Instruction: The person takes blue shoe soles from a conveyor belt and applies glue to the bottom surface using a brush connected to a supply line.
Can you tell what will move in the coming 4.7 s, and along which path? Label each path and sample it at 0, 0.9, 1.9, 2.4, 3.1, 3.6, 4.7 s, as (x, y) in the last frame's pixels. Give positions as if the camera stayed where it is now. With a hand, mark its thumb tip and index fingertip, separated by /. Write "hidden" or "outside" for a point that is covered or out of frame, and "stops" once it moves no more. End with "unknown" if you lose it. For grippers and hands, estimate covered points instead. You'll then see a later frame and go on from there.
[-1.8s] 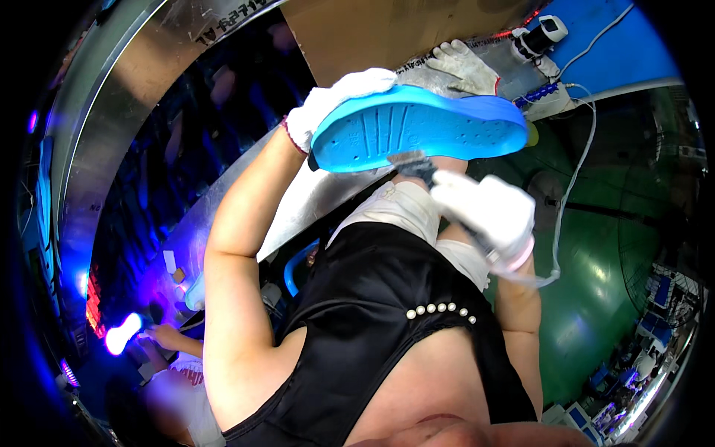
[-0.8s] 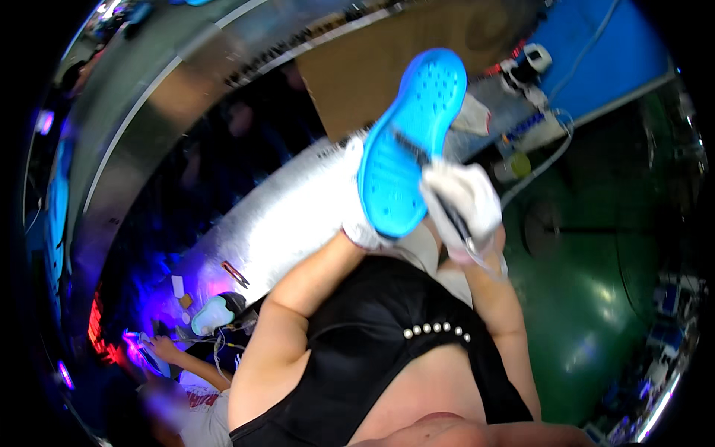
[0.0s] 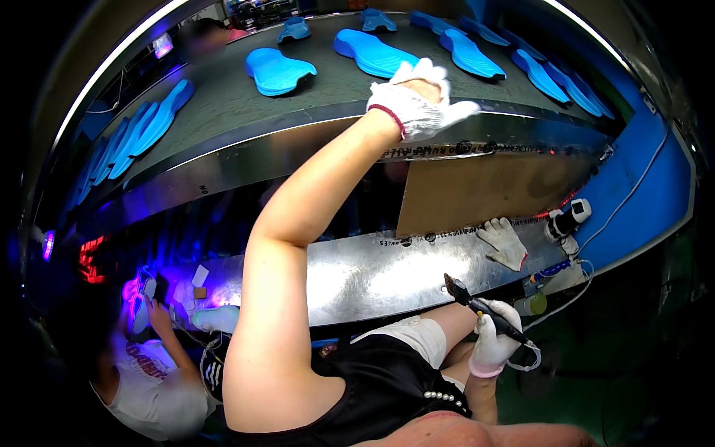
glue brush with supply line: (483, 310) (480, 299) (501, 295) (494, 310) (463, 317) (439, 323) (442, 338)
blue shoe sole: hidden (157, 124) (240, 153) (431, 284) (449, 271) (470, 267) (467, 305)
left hand: (476, 110)/(444, 83) (218, 91)/(216, 75) (260, 226)/(249, 224) (405, 300)/(408, 291) (422, 264)/(454, 276) (437, 260)/(474, 280) (456, 270)/(467, 273)
right hand: (481, 317)/(493, 304) (477, 308)/(487, 295) (500, 297)/(501, 290) (496, 309)/(498, 304) (453, 300)/(462, 294) (445, 318)/(448, 306) (437, 341)/(437, 326)

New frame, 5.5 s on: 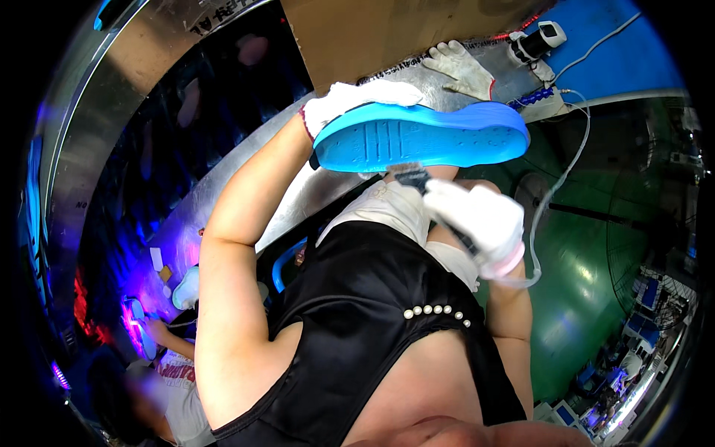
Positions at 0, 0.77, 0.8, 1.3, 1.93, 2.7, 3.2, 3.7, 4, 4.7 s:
glue brush with supply line: (445, 209) (464, 167) (449, 172) (435, 162) (452, 155) (492, 136) (479, 140) (440, 125) (464, 123) (433, 185)
blue shoe sole: (419, 136) (421, 100) (414, 98) (379, 108) hidden hidden hidden hidden hidden hidden
blue shoe sole: hidden hidden hidden hidden hidden (189, 80) (370, 121) (409, 117) (417, 110) (413, 100)
left hand: (389, 121)/(415, 102) (368, 77)/(443, 90) (365, 75)/(439, 88) (319, 94)/(393, 94) unknown
right hand: (448, 213)/(440, 199) (451, 164)/(460, 152) (442, 166)/(451, 155) (426, 165)/(437, 146) (448, 163)/(453, 144) (492, 138)/(494, 127) (490, 140)/(483, 132) (421, 115)/(430, 110) (437, 133)/(447, 121) (431, 189)/(433, 175)

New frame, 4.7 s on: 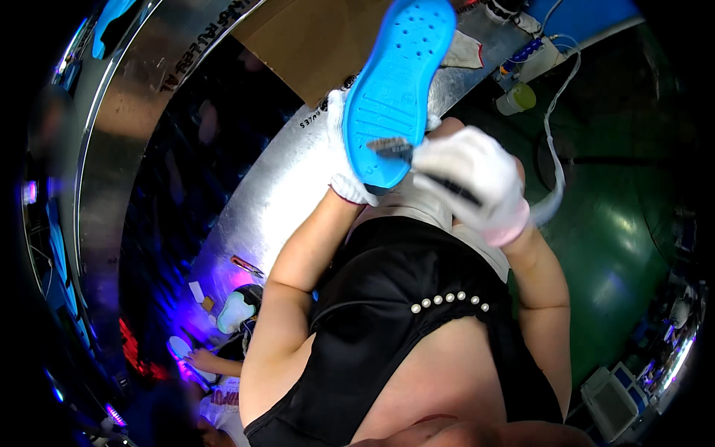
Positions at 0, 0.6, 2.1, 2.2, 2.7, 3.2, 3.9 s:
glue brush with supply line: (430, 173) (419, 195) (441, 217) (459, 175) (495, 155) (445, 207) (491, 175)
blue shoe sole: (393, 92) (441, 118) (407, 122) (404, 118) (389, 105) (385, 69) (105, 94)
left hand: (331, 93)/(404, 82) (379, 75)/(428, 92) (356, 112)/(375, 77) (348, 111)/(367, 76) (319, 67)/(335, 73) (305, 53)/(394, 53) (84, 164)/(162, 27)
right hand: (430, 177)/(427, 163) (424, 206)/(412, 202) (458, 212)/(437, 206) (467, 193)/(447, 186) (492, 184)/(482, 169) (440, 194)/(430, 187) (495, 203)/(502, 163)

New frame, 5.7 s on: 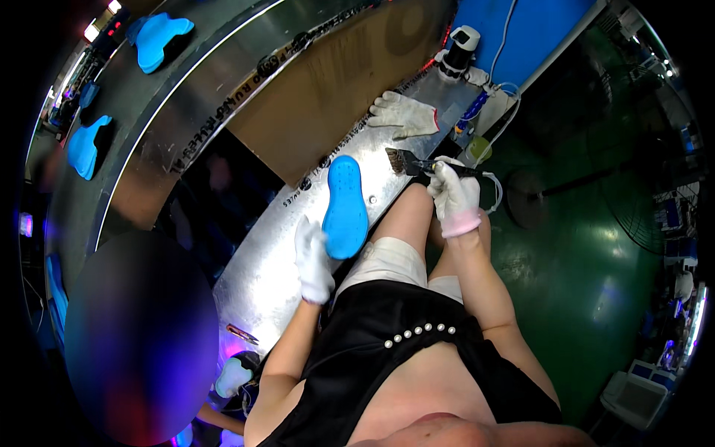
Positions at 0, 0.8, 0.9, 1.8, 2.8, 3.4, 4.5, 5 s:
glue brush with supply line: (433, 168) (404, 179) (372, 218) (385, 250) (402, 266) (428, 221) (405, 223) (405, 194)
blue shoe sole: (345, 207) (366, 181) (364, 180) (373, 175) (366, 203) (360, 178) (52, 155) hidden
left hand: (329, 239)/(337, 222) (334, 203)/(383, 188) (346, 211)/(375, 191) (319, 169)/(370, 161) (335, 223)/(342, 185) (294, 150)/(326, 157) (39, 209)/(78, 127) (70, 316)/(69, 314)
right hand: (439, 164)/(436, 159) (387, 180)/(394, 170) (361, 215)/(368, 207) (385, 256)/(380, 251) (409, 265)/(394, 259) (440, 226)/(421, 211) (406, 239)/(412, 216) (407, 195)/(401, 184)

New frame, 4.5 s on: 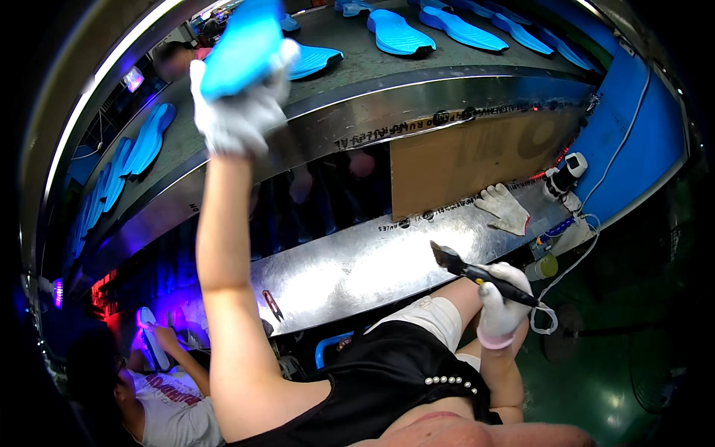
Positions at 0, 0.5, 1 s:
glue brush with supply line: (483, 276) (487, 261) (525, 255)
blue shoe sole: hidden (119, 161) (323, 179)
left hand: (202, 69)/(280, 49) (133, 174)/(131, 172) (349, 281)/(354, 260)
right hand: (479, 288)/(490, 273) (488, 261)/(486, 253) (519, 256)/(526, 250)

